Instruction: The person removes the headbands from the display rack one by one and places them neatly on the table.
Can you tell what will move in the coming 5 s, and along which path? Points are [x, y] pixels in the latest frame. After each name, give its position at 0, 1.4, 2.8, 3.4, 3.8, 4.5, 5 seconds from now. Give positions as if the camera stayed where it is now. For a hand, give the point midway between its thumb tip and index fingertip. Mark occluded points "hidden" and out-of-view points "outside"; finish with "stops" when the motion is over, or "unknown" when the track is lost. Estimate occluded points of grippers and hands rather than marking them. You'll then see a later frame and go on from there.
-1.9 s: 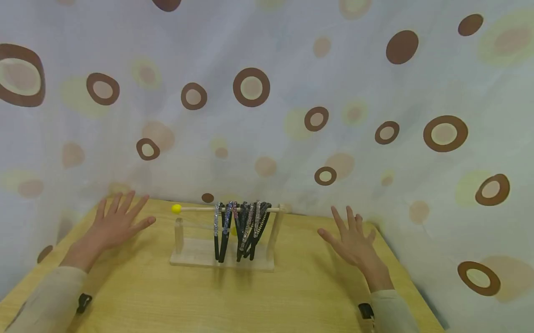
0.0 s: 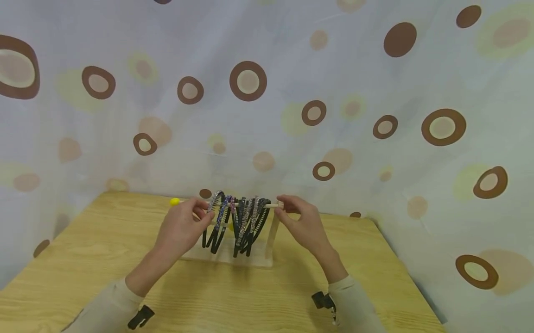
wooden display rack with yellow knobs: [224, 232] [250, 231] stops
black headband with silver rhinestones: [214, 218] [203, 194] [151, 199] [142, 201] [144, 205] stops
left hand: [220, 210] [199, 194] [149, 189] [136, 198] unknown
right hand: [281, 203] [308, 197] stops

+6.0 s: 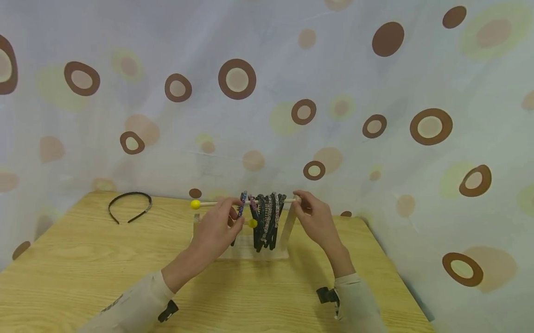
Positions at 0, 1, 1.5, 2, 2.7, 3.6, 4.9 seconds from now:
wooden display rack with yellow knobs: [239, 231] [241, 231] [241, 231] [246, 231] [250, 231] stops
black headband with blue rhinestones: [239, 217] [243, 212] [237, 198] [230, 187] [199, 173] [183, 192] [174, 208]
left hand: [251, 210] [242, 214] [235, 205] [219, 188] [187, 169] [173, 183] [169, 198]
right hand: [297, 197] [299, 198] [299, 198] [303, 199] [306, 198] stops

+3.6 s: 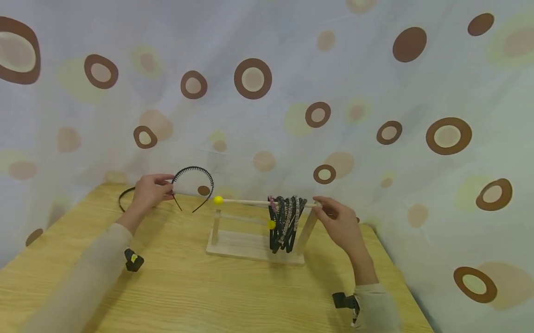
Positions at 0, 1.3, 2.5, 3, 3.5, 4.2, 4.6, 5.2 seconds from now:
black headband with blue rhinestones: [193, 189] [183, 204] stops
black headband with pink rhinestones: [274, 220] [274, 220] [274, 220] [278, 220] [282, 220] [279, 210] [277, 207] [261, 206]
left hand: [184, 180] [178, 194] [236, 174] [280, 191] [283, 191] [279, 186] [272, 188] [255, 193]

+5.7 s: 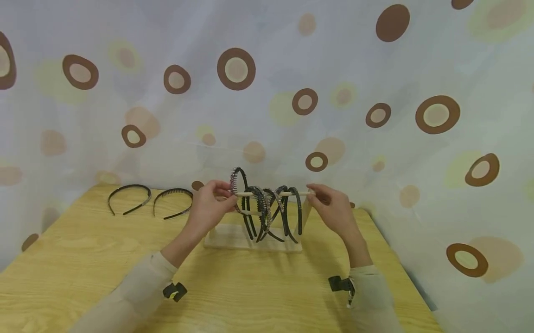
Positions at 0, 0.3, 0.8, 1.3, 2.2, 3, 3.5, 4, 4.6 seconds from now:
black headband with pink rhinestones: [240, 196] [235, 195] [220, 191] [211, 189] [161, 194] [122, 219] [102, 233] stops
left hand: [242, 192] [238, 191] [227, 194] [204, 192] [152, 189] [121, 200] [101, 216] unknown

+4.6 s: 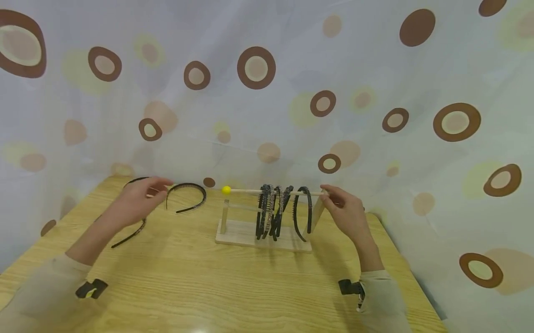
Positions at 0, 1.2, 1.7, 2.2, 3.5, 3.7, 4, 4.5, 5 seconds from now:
wooden display rack with yellow knobs: [267, 219] [268, 222] [269, 222] [268, 220] [276, 219] [276, 219] [281, 218] stops
black toothed headband with dark stones: [262, 212] [262, 210] [260, 207] [258, 191] [242, 165] [238, 163] [222, 166] [195, 199] [175, 216]
left hand: [181, 189] [273, 212] [271, 215] [265, 206] [237, 169] [228, 164] [210, 164] [184, 186] [169, 201]
right hand: [325, 191] [326, 191] [325, 191] [325, 191] [332, 190] stops

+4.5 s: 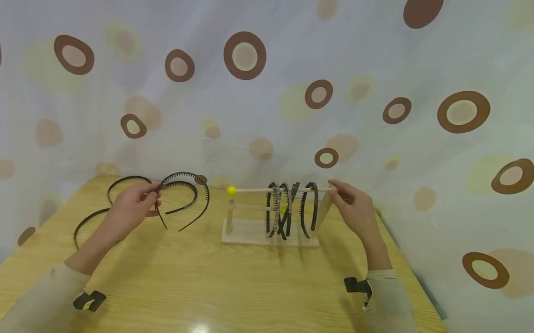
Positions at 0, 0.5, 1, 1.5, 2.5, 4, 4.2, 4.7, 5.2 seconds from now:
black toothed headband with dark stones: [183, 200] [163, 218] [160, 230] [158, 232] [157, 238] stops
black headband with pale gold rhinestones: [273, 210] [273, 210] [273, 210] [273, 210] [273, 210] [267, 212] [266, 212] [270, 202] [257, 185]
left hand: [170, 187] [156, 203] [151, 214] [151, 216] [246, 211] [281, 201] [280, 201] [275, 194] [259, 177]

